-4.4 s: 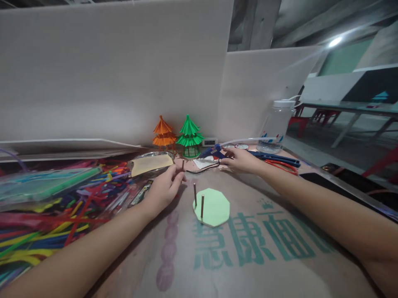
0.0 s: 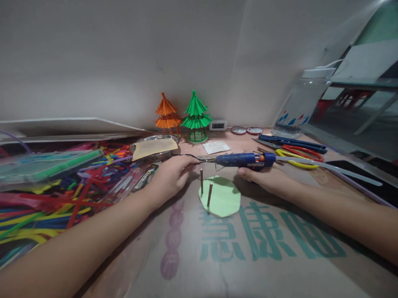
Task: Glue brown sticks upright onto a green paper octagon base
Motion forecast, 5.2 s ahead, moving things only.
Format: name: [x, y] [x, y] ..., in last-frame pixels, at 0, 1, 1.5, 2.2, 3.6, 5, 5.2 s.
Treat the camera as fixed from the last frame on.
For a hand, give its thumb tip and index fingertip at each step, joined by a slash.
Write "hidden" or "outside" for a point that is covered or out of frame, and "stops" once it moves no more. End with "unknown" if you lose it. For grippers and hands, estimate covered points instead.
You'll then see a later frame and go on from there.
blue hot glue gun: [246, 161] [228, 136] stops
brown stick: [195, 163] [191, 151] [192, 147] [249, 163] [231, 199] [228, 202] [227, 203]
left hand: [191, 168]/[199, 164] [192, 158]/[191, 159] [197, 147]/[195, 159] [191, 169]/[191, 147] [213, 219]/[216, 193] stops
right hand: [233, 169]/[238, 173] [228, 142]/[235, 142] [244, 147]/[238, 146] [269, 137]/[254, 156] [223, 194]/[231, 198] [222, 198]/[228, 199] [221, 199]/[226, 199]

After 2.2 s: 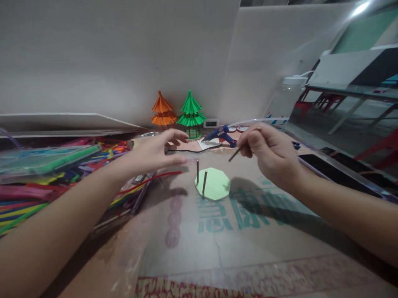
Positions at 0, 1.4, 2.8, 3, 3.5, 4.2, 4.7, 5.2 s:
brown stick: [237, 152] [223, 183] [221, 185] stops
left hand: [190, 160]/[189, 142] [208, 203]/[210, 182] [207, 202]/[212, 181] [207, 202]/[212, 182] [207, 202]/[213, 182] [208, 201]/[208, 185] stops
right hand: [252, 132]/[241, 148] [217, 179]/[223, 183] [216, 181]/[220, 184] [215, 182]/[219, 185] [215, 184]/[218, 186] [213, 187]/[217, 188] [212, 186]/[221, 189] [229, 180]/[219, 165]

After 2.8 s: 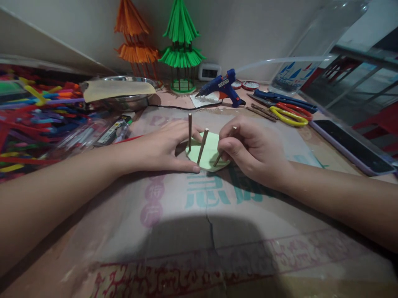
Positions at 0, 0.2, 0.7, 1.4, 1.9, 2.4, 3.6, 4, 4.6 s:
left hand: [199, 171]/[207, 146] [199, 171]/[207, 147] [199, 171]/[208, 147] [200, 170]/[202, 150] [199, 169]/[201, 150] [201, 170]/[203, 147] [201, 120]/[227, 113] [197, 139]/[215, 136] [207, 133]/[230, 108]
right hand: [218, 142]/[221, 149] [216, 144]/[219, 150] [215, 147]/[217, 152] [211, 151]/[214, 154] [209, 150]/[220, 155] [240, 141]/[226, 115] [236, 152]/[223, 141] [226, 153]/[224, 138] [229, 153]/[233, 124]

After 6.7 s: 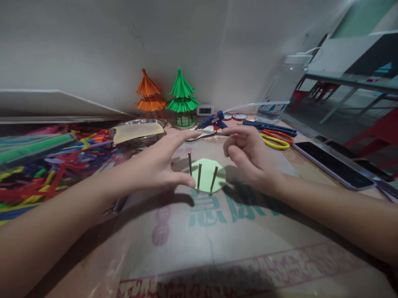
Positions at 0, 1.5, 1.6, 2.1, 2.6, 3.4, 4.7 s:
green paper octagon base: [207, 175] [203, 162] [202, 162] [203, 163] [206, 166] stops
brown stick: [213, 180] [198, 162] [196, 162] [194, 161] [196, 168] stops
brown stick: hidden hidden hidden hidden [246, 127] [216, 127] [224, 167]
left hand: [198, 189]/[204, 134] [186, 160]/[185, 145] [183, 161]/[186, 147] [184, 171]/[193, 154] [187, 172]/[194, 155] [175, 122]/[179, 116] [214, 186]/[220, 189]
right hand: [230, 149]/[223, 136] [215, 154]/[209, 148] [213, 157]/[208, 152] [216, 161]/[212, 163] [248, 135]/[248, 137] [243, 124]/[232, 122] [219, 175]/[223, 179]

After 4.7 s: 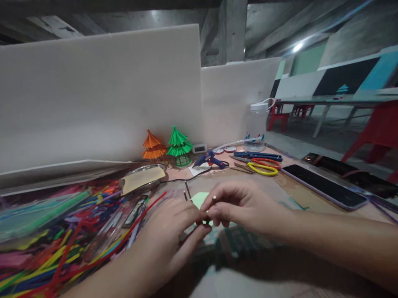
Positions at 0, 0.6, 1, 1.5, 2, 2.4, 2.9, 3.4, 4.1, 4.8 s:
blue hot glue gun: [208, 158] [208, 158] [208, 159] [216, 167] [217, 172] [217, 176] [218, 176] [217, 176] [219, 177] [210, 163]
brown stick: [210, 207] [157, 162] [173, 179] [177, 187] [179, 187] [180, 186] [180, 186] [180, 187] [180, 187] [177, 178]
left hand: [206, 226]/[213, 227] [165, 173]/[168, 173] [177, 187]/[179, 189] [178, 188]/[182, 187] [180, 189]/[184, 188] [179, 189]/[184, 187] [179, 189]/[184, 188] [179, 189]/[184, 188] [178, 190]/[184, 188] [177, 185]/[179, 184]
right hand: [203, 216]/[208, 219] [221, 162]/[220, 151] [210, 165]/[213, 162] [210, 176]/[211, 178] unknown

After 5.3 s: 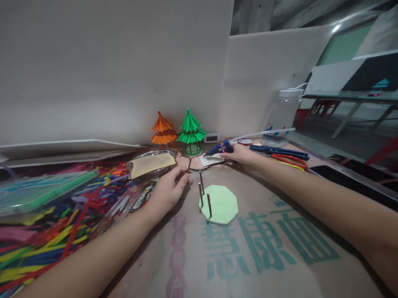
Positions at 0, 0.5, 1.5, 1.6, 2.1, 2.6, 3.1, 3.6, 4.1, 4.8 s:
brown stick: [189, 166] [181, 156] [248, 189] [242, 199] [229, 207] [230, 208] [227, 212] stops
left hand: [189, 175]/[190, 175] [183, 163]/[185, 167] [214, 229]/[202, 163] [217, 235]/[208, 169] [215, 224]/[214, 179] [212, 226]/[215, 186] [212, 226]/[217, 187] [213, 227]/[218, 187] [213, 226]/[217, 188] [212, 225]/[215, 186]
right hand: [219, 156]/[225, 155] [240, 150]/[245, 158] [246, 179]/[247, 187] [243, 184]/[244, 196] [223, 200]/[229, 208] [224, 204]/[229, 208] [219, 209]/[226, 212] [218, 210]/[225, 213] stops

